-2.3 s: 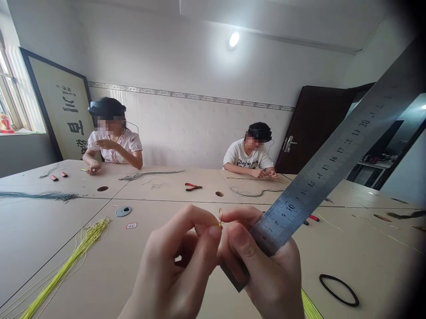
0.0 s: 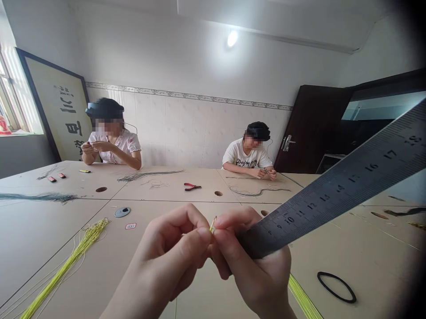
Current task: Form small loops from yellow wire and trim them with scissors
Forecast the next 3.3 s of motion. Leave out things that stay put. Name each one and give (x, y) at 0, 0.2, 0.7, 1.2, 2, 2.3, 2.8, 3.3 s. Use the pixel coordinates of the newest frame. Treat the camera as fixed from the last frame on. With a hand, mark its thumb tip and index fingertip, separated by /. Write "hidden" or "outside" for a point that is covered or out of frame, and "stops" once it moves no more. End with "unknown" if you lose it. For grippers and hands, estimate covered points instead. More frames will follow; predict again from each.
steel ruler: (346, 186) (343, 182) (327, 172) (302, 151) (317, 143) (316, 150) (337, 262) (328, 257)
small hooked yellow wire loop: (213, 226) (215, 227) (211, 220) (218, 222) (220, 224) (220, 224) (215, 222) (223, 227)
left hand: (216, 222)/(208, 247) (218, 227)/(209, 255) (212, 219)/(202, 253) (202, 231)/(215, 249) (205, 232)/(218, 254) (207, 230)/(211, 256) (213, 220)/(205, 257) (221, 223)/(216, 257)
right hand: (216, 228)/(219, 231) (216, 229)/(217, 236) (230, 219)/(226, 225) (226, 221)/(219, 228) (220, 222)/(222, 239) (232, 212)/(229, 227) (316, 226)/(264, 239) (309, 229)/(263, 253)

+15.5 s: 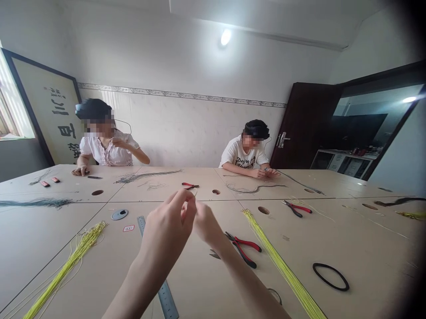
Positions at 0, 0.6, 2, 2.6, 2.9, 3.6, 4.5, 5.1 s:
small hooked yellow wire loop: (196, 194) (196, 196) (214, 223) (213, 219) (217, 221) (218, 227) (215, 225) (217, 230)
left hand: (188, 204)/(190, 209) (193, 201)/(194, 210) (215, 223)/(204, 250) (205, 219)/(207, 245) (209, 224)/(212, 247) (216, 227)/(213, 256) (214, 221)/(210, 247) (215, 226)/(208, 255)

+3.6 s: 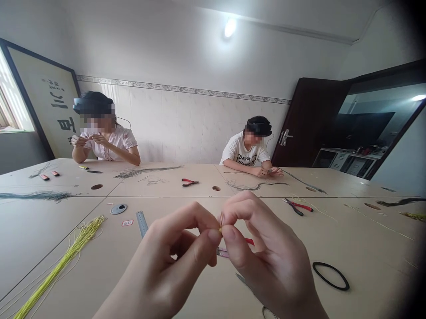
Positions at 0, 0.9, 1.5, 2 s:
small hooked yellow wire loop: (220, 225) (217, 223) (219, 229) (217, 207)
left hand: (218, 225)/(214, 256) (217, 219)/(212, 247) (218, 224)/(209, 255) (206, 219)/(212, 235)
right hand: (223, 225)/(227, 238) (226, 225)/(218, 228) (227, 229)/(224, 238) (217, 210)/(219, 222)

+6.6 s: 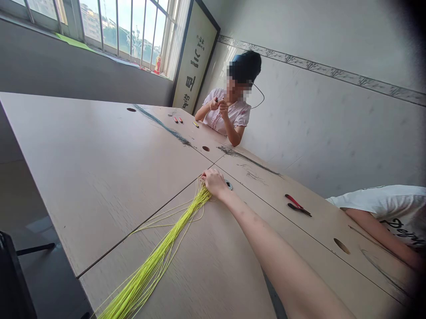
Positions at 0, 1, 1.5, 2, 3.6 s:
long yellow wire strand: hidden (231, 189) outside outside outside
right hand: (199, 179)/(201, 174) (292, 162)/(282, 162) unknown

